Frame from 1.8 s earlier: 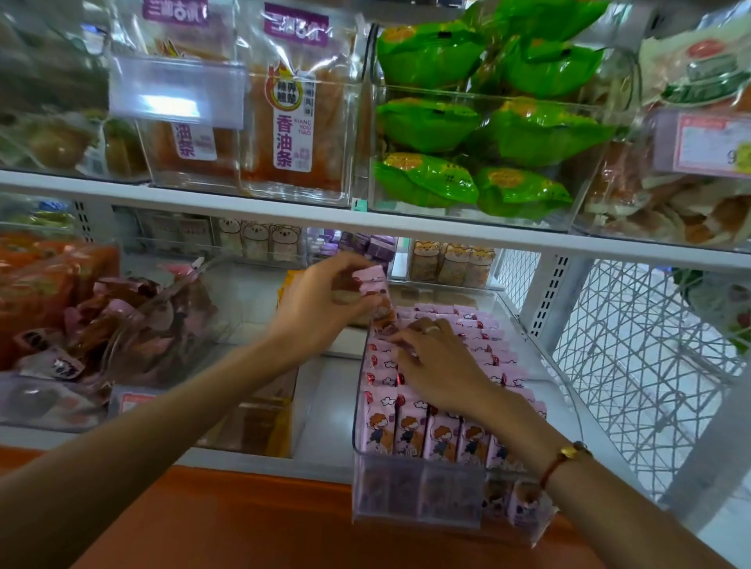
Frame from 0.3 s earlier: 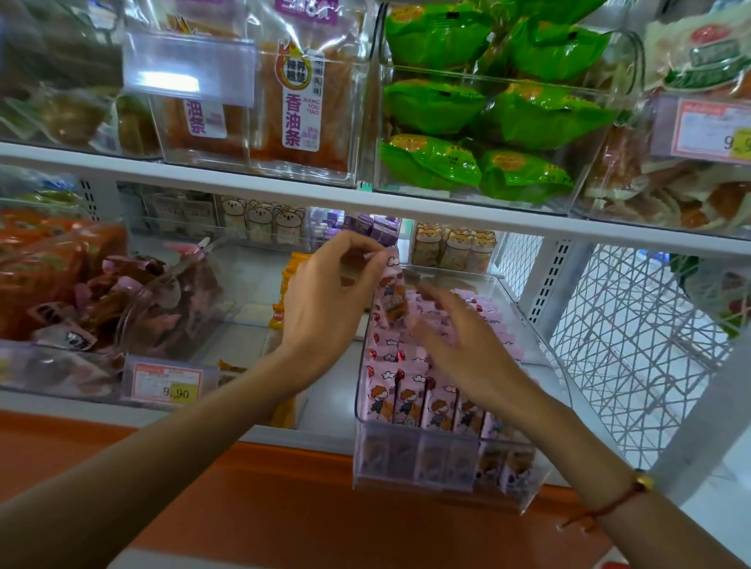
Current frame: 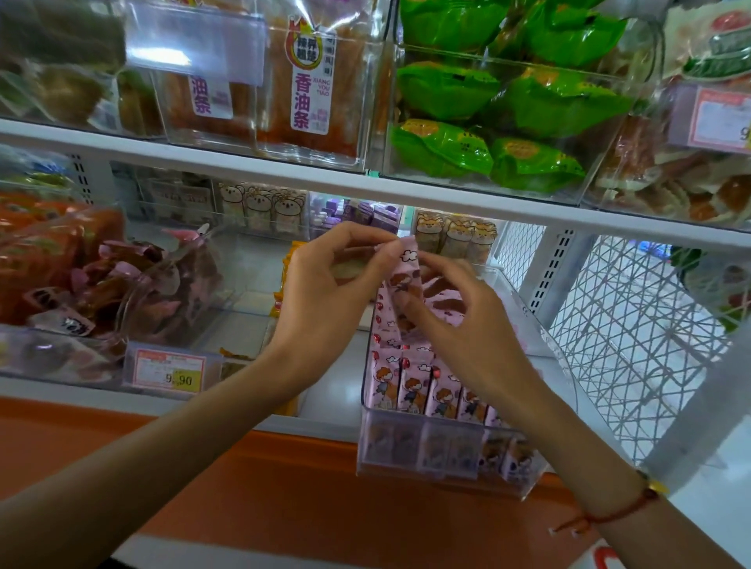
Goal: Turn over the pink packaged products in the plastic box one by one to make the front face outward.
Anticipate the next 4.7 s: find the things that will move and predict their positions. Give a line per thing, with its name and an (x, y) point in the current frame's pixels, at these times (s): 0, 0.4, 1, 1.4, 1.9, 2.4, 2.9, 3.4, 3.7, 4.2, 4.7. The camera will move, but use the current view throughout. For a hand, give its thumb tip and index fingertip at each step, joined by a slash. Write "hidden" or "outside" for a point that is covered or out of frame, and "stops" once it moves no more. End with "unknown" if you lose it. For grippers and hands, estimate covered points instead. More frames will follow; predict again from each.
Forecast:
pink cartoon snack packet: (405, 285) (423, 282) (423, 296) (430, 310) (416, 287) (392, 266) (388, 287) (350, 242) (360, 250) (398, 283) (391, 285)
left hand: (399, 248)/(401, 237) (425, 319)/(412, 274) (422, 329)/(416, 274) (429, 312)/(435, 319) (396, 310)/(404, 258) (406, 294)/(386, 268) (373, 262)/(369, 260) (345, 245)/(338, 208) (358, 251)/(356, 217) (410, 278)/(405, 252) (397, 276)/(396, 250)
right hand: (394, 291)/(404, 249) (425, 282)/(421, 279) (441, 291)/(447, 273) (442, 286)/(439, 282) (441, 300)/(451, 263) (393, 324)/(423, 273) (415, 318)/(417, 282) (410, 301)/(398, 296) (395, 322)/(389, 309) (400, 335)/(389, 320) (387, 336)/(386, 328)

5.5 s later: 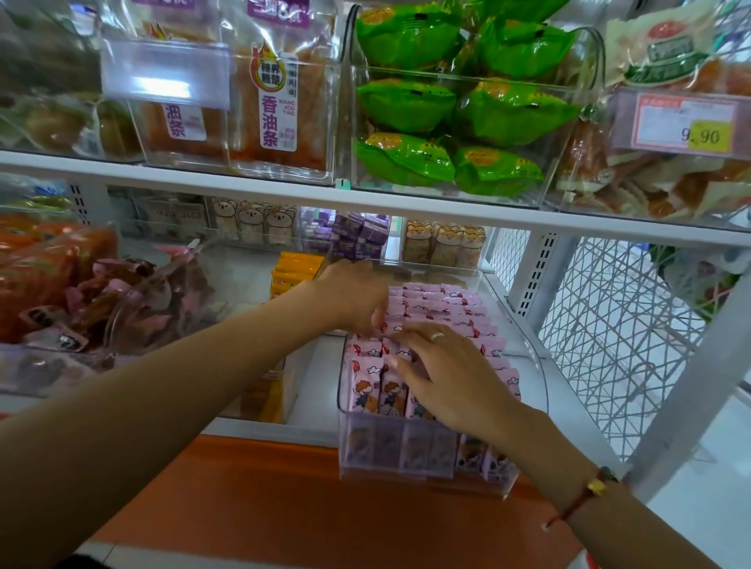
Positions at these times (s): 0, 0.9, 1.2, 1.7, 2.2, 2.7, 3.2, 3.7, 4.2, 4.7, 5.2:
pink cartoon snack packet: hidden (417, 311) (402, 304) (393, 310) (400, 319) (372, 290) (371, 299) (374, 303) (314, 267) (352, 288) (372, 324)
left hand: (384, 325)/(386, 316) (374, 322)/(383, 290) (401, 348)/(391, 296) (402, 339)/(393, 294) (395, 332)/(405, 306) (374, 316)/(369, 271) (359, 300)/(349, 257) (349, 281)/(340, 286) (311, 262)/(304, 238) (355, 285)/(353, 248) (376, 314)/(375, 299)
right hand: (387, 353)/(383, 331) (410, 299)/(416, 291) (398, 302)/(398, 296) (390, 313)/(404, 287) (410, 297)/(409, 279) (385, 312)/(404, 251) (394, 308)/(383, 299) (402, 309)/(395, 302) (370, 334)/(366, 323) (357, 380)/(359, 342) (361, 384)/(363, 342)

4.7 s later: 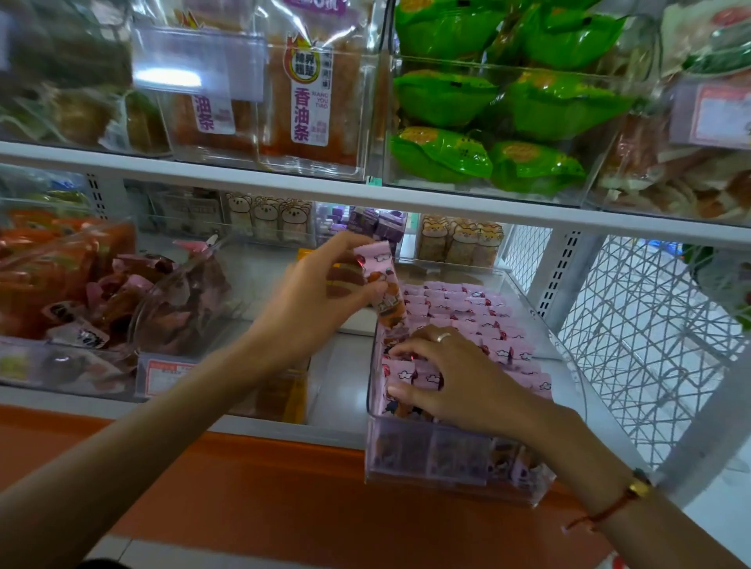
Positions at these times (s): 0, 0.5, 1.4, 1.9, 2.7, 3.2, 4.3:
pink cartoon snack packet: (383, 287) (397, 324) hidden hidden hidden hidden hidden
pink cartoon snack packet: hidden hidden (395, 318) (418, 299) (432, 313) (440, 315) (414, 291)
left hand: (386, 285)/(384, 247) (403, 314)/(399, 299) (394, 271)/(395, 269) (400, 271)/(398, 243) (436, 346)/(429, 287) (439, 322)/(453, 314) (405, 299)/(386, 242)
right hand: (385, 382)/(384, 343) (390, 386)/(389, 342) (412, 377)/(413, 347) (421, 308)/(413, 283) (443, 302)/(448, 281) (447, 296)/(440, 286) (447, 310)/(434, 295)

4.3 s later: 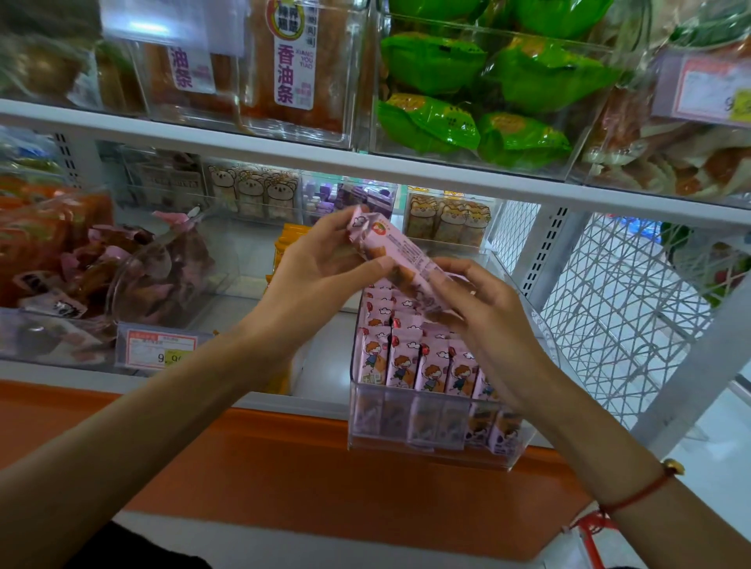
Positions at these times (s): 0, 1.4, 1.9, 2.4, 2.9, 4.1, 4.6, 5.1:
pink cartoon snack packet: (399, 260) (365, 249) (381, 302) hidden hidden (373, 357) stops
pink cartoon snack packet: (373, 357) (373, 357) (373, 357) (373, 357) (377, 348) (408, 264) (413, 279) (409, 300)
left hand: (390, 267)/(372, 211) (360, 244)/(360, 214) (389, 292)/(391, 260) (398, 357)/(399, 317) (392, 326)/(390, 306) (424, 309)/(402, 255) (421, 308)/(419, 250) (412, 291)/(416, 295)
right hand: (431, 279)/(419, 266) (376, 368)/(372, 346) (384, 370)/(380, 346) (388, 350)/(381, 331) (400, 328)/(389, 297) (416, 275)/(409, 267) (412, 272)/(426, 263) (423, 262)/(419, 254)

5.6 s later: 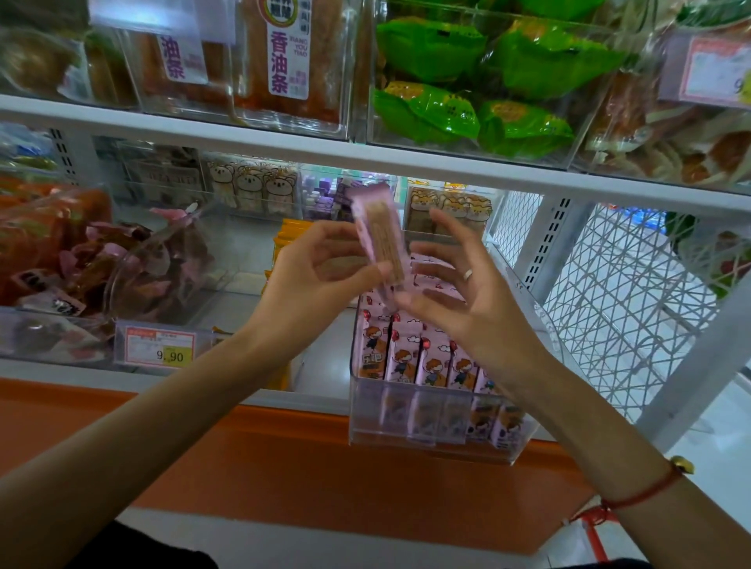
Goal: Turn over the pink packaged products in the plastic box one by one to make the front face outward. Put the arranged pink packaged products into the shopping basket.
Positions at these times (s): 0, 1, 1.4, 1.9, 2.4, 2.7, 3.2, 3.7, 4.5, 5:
pink cartoon snack packet: (383, 246) (378, 259) (384, 311) (376, 348) (370, 352) stops
pink cartoon snack packet: hidden hidden hidden hidden hidden hidden hidden (396, 249) outside outside
left hand: (389, 270)/(376, 232) (371, 247)/(367, 206) (390, 298)/(402, 257) (394, 347)/(391, 256) (369, 316)/(367, 271) (361, 294)/(361, 274) (367, 292)/(367, 283) (387, 288)/(363, 212) (673, 372)/(690, 315) outside
right hand: (394, 292)/(421, 210) (402, 304)/(397, 264) (395, 352)/(397, 312) (404, 343)/(397, 307) (371, 344)/(361, 329) (411, 253)/(403, 246) (399, 250)/(398, 255) (441, 226)/(442, 223) (675, 423)/(707, 273) outside

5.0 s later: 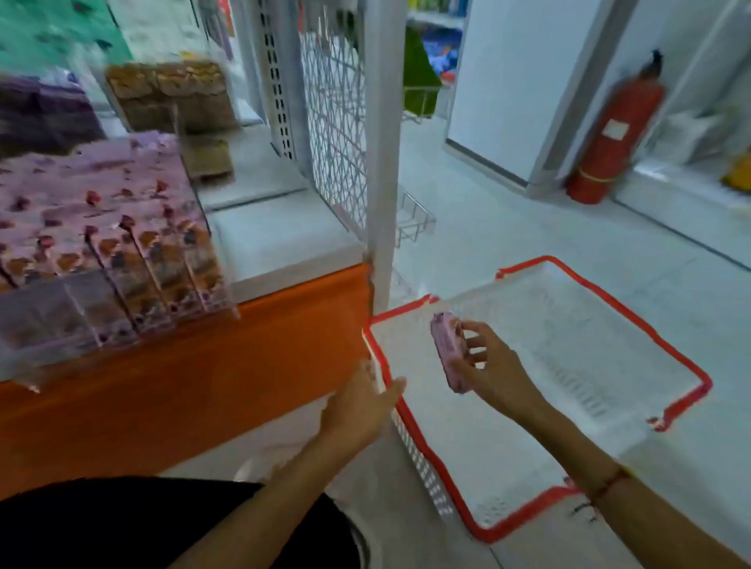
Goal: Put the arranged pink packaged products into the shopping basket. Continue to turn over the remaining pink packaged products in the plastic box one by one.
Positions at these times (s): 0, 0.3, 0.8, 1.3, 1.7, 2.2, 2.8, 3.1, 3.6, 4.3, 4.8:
pink cartoon snack packet: (451, 351) (432, 398) (432, 423) hidden hidden hidden hidden hidden hidden hidden hidden
pink cartoon snack packet: hidden hidden hidden hidden hidden (33, 123) outside outside outside outside outside
left hand: (405, 371)/(380, 363) (412, 393)/(398, 392) (402, 378)/(388, 397) outside outside outside outside outside outside outside outside
right hand: (444, 344)/(453, 323) (431, 396)/(441, 395) (436, 369)/(429, 357) (91, 172)/(55, 177) (37, 135)/(35, 140) (10, 82)/(31, 90) outside outside outside outside outside

